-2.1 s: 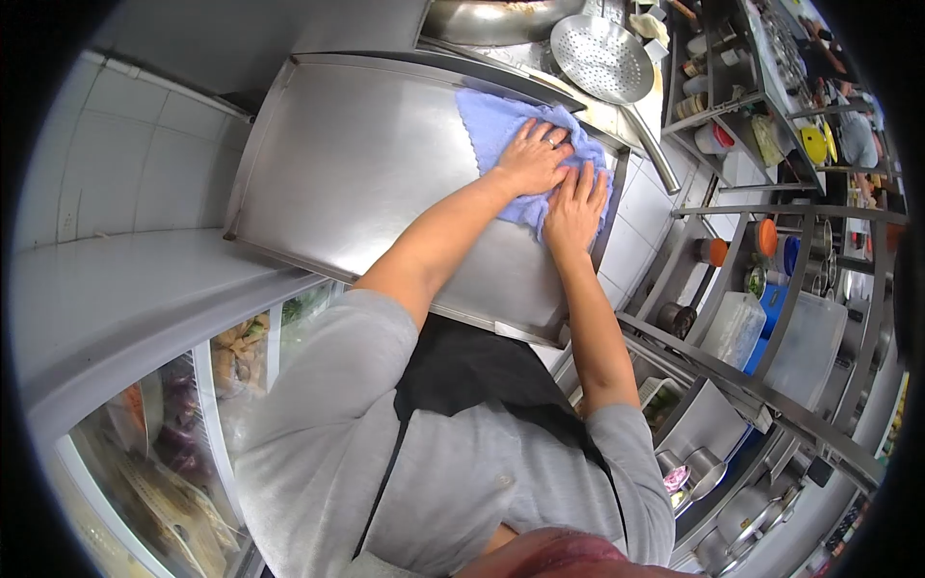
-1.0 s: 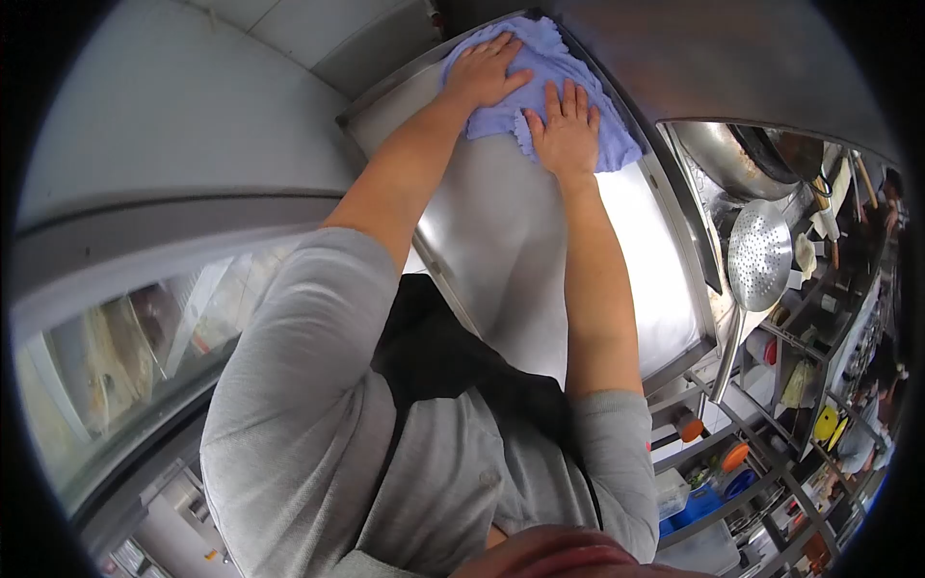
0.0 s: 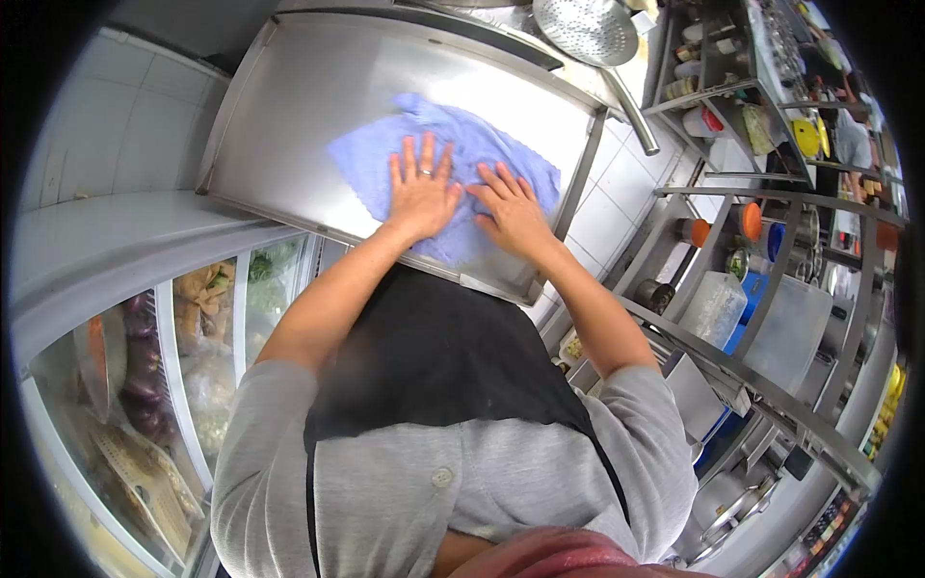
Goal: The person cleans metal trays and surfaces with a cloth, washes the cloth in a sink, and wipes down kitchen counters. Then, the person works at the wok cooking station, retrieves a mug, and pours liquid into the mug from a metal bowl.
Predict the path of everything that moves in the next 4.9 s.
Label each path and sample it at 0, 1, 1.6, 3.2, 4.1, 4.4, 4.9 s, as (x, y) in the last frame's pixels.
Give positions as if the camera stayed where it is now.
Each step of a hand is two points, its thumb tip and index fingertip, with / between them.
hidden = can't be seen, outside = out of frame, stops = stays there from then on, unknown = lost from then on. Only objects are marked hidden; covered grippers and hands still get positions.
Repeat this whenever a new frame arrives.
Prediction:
blue cleaning cloth: (445, 173) (528, 151) (533, 134) (469, 187) (287, 57) (234, 85) (249, 62)
left hand: (458, 186)/(445, 145) (344, 193)/(338, 168) (346, 199)/(340, 170) (350, 190)/(344, 166) (296, 178)/(285, 164) stops
right hand: (475, 220)/(473, 184) (524, 158)/(560, 139) (536, 116)/(568, 107) outside (294, 45)/(293, 30) (210, 129)/(209, 115) (256, 38)/(252, 29)

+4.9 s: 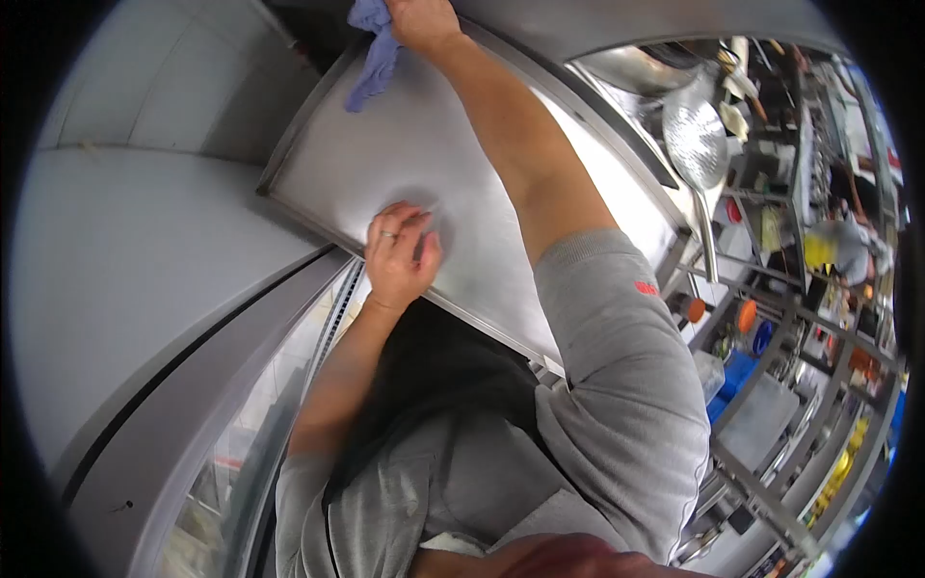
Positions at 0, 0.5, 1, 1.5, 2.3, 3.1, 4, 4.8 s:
blue cleaning cloth: (374, 46) (572, 143) (582, 325) (561, 324) (623, 278) (579, 313) (479, 55) (636, 186)
left hand: (428, 235)/(428, 218) (443, 237)/(442, 222) (447, 238)/(438, 220) (393, 336)/(393, 326) (405, 342)/(404, 327) (478, 324)/(481, 308) (459, 254)/(456, 229) (462, 259)/(463, 240)
right hand: (394, 20)/(390, 4) (602, 171)/(605, 160) (595, 345)/(592, 331) (577, 337)/(570, 321) (630, 295)/(635, 277) (600, 320)/(606, 306) (477, 78)/(472, 49) (634, 204)/(635, 183)

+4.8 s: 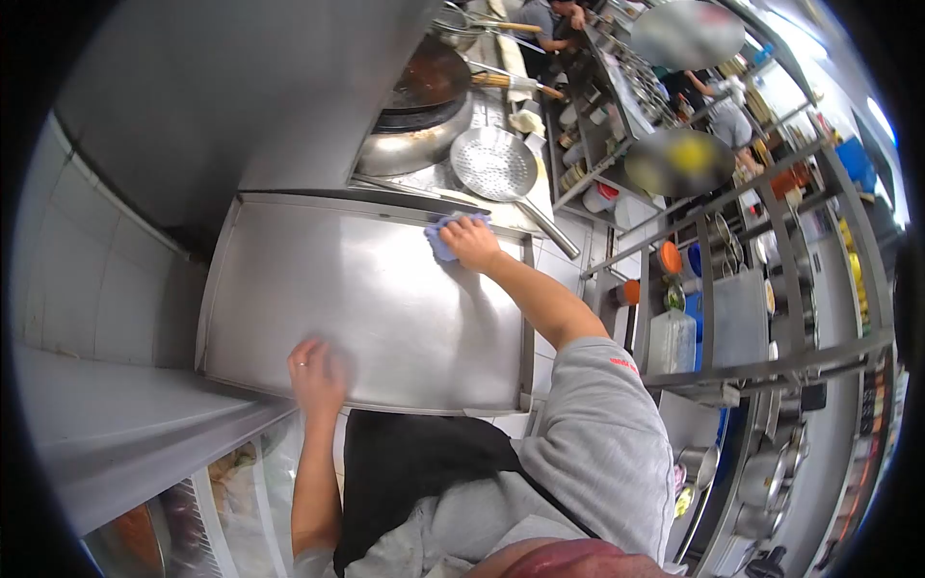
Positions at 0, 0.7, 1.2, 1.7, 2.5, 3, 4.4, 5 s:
blue cleaning cloth: (449, 236) (535, 361) (524, 251) (541, 340) (480, 330) (411, 329) (306, 319) (263, 342)
steel tray-top trolley: (369, 303) (369, 303) (369, 303) (364, 317) (325, 311) (282, 308) (289, 311) (289, 311)
left hand: (332, 361)/(324, 347) (315, 413)/(318, 405) (333, 404)/(343, 407) (365, 404)/(366, 406) (304, 392)/(314, 399) (336, 409)/(345, 416) (356, 452)/(349, 446) (326, 425)/(322, 417)
right hand: (457, 249)/(446, 234) (546, 361)/(540, 350) (525, 253)/(530, 244) (528, 335)/(523, 335) (459, 329)/(455, 330) (390, 332)/(389, 325) (322, 357)/(307, 339) (279, 367)/(263, 362)

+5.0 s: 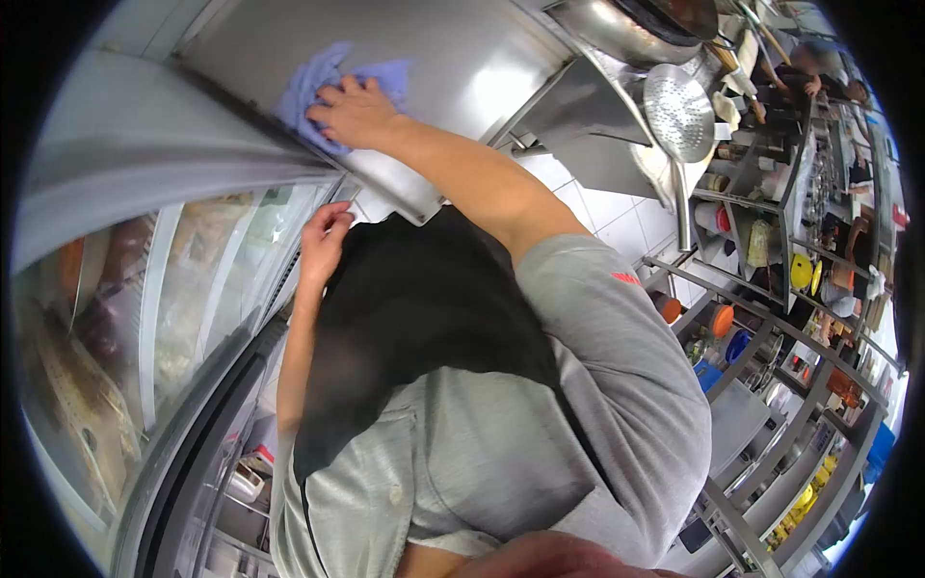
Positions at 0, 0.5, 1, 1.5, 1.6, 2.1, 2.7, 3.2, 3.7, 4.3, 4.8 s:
blue cleaning cloth: (338, 95) (479, 74) (558, 163) (627, 139) (607, 138) (547, 115) (570, 170) (584, 118) (614, 207) (481, 103) (443, 56)
left hand: (345, 218)/(346, 207) (356, 190)/(351, 180) (569, 163)/(562, 152) (617, 121)/(620, 124) (606, 123)/(605, 123) (536, 103)/(547, 97) (555, 149)/(563, 150) (599, 113)/(599, 112) (611, 181)/(612, 184) (418, 173)/(390, 151) (358, 235)/(335, 222)
right hand: (338, 130)/(323, 116) (479, 101)/(470, 89) (586, 187)/(573, 165) (622, 287)/(621, 282) (631, 300)/(630, 299) (637, 329)/(633, 333) (623, 328)/(618, 328) (632, 300)/(626, 302) (626, 239)/(615, 235) (501, 101)/(493, 68) (434, 49)/(429, 18)

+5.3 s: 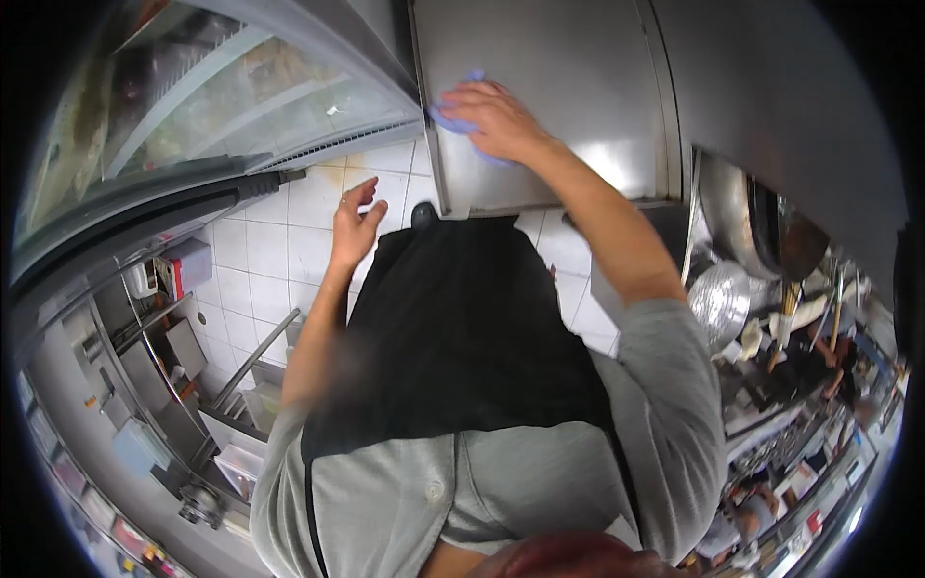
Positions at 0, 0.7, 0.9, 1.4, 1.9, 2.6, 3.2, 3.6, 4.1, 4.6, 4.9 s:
blue cleaning cloth: (462, 116) (558, 210) (645, 263) (601, 120) (600, 80) (635, 197) (635, 192) (628, 190) (491, 206) (681, 226) (625, 186)
left hand: (381, 203)/(373, 181) (342, 190)/(348, 177) (328, 225)/(329, 221) (347, 216)/(351, 207) (348, 225)/(349, 217) (352, 233)/(355, 227) (345, 241)/(347, 236) (357, 227)/(360, 221) (353, 237)/(355, 232) (347, 228)/(350, 223) (345, 237)/(347, 234)
right hand: (474, 129)/(447, 114) (550, 199)/(551, 191) (644, 218)/(653, 202) (581, 135)/(605, 116) (583, 97)/(600, 83) (647, 161)/(649, 163) (637, 186)/(652, 171) (618, 182)/(616, 161) (509, 207)/(498, 191) (643, 208)/(654, 202) (631, 187)/(644, 179)

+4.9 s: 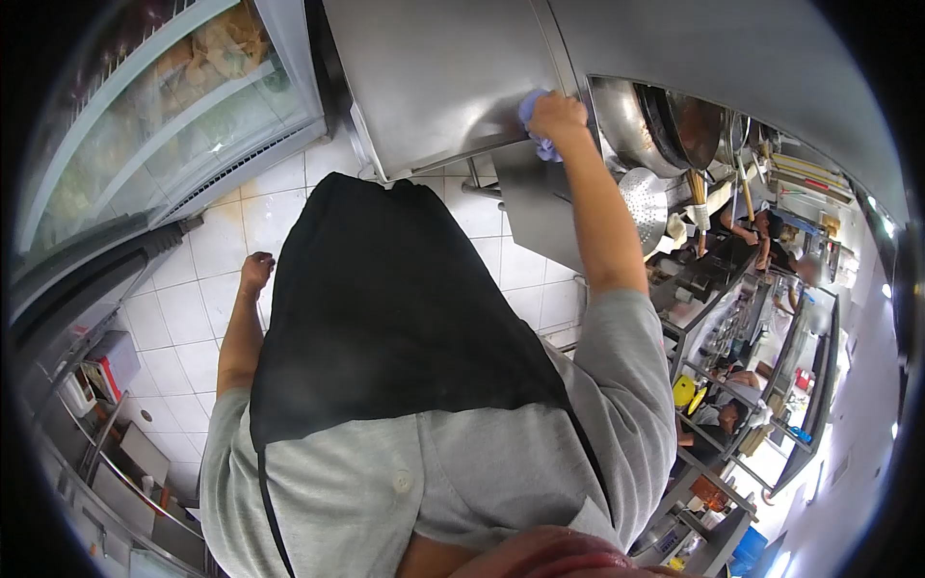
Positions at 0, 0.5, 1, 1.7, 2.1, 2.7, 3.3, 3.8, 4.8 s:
blue cleaning cloth: (538, 121) (558, 161) (506, 89) (531, 131) (523, 120) (542, 81) (499, 114) (527, 129) (427, 252)
steel tray-top trolley: (448, 72) (448, 72) (448, 72) (461, 10) (463, 3) (453, 27) stops
left hand: (269, 257)/(270, 253) (259, 259)/(260, 260) (264, 222)/(265, 214) (374, 114)/(351, 97) (372, 104)/(346, 87) (312, 101)/(321, 111) (281, 253)/(277, 249) (287, 191)/(285, 194) (282, 181)/(282, 171)
right hand: (544, 120)/(552, 112) (545, 157)/(558, 150) (502, 112)/(509, 87) (530, 122)/(557, 123) (526, 115)/(550, 108) (541, 82)/(546, 71) (485, 103)/(493, 97) (543, 105)/(549, 102) (430, 252)/(440, 245)

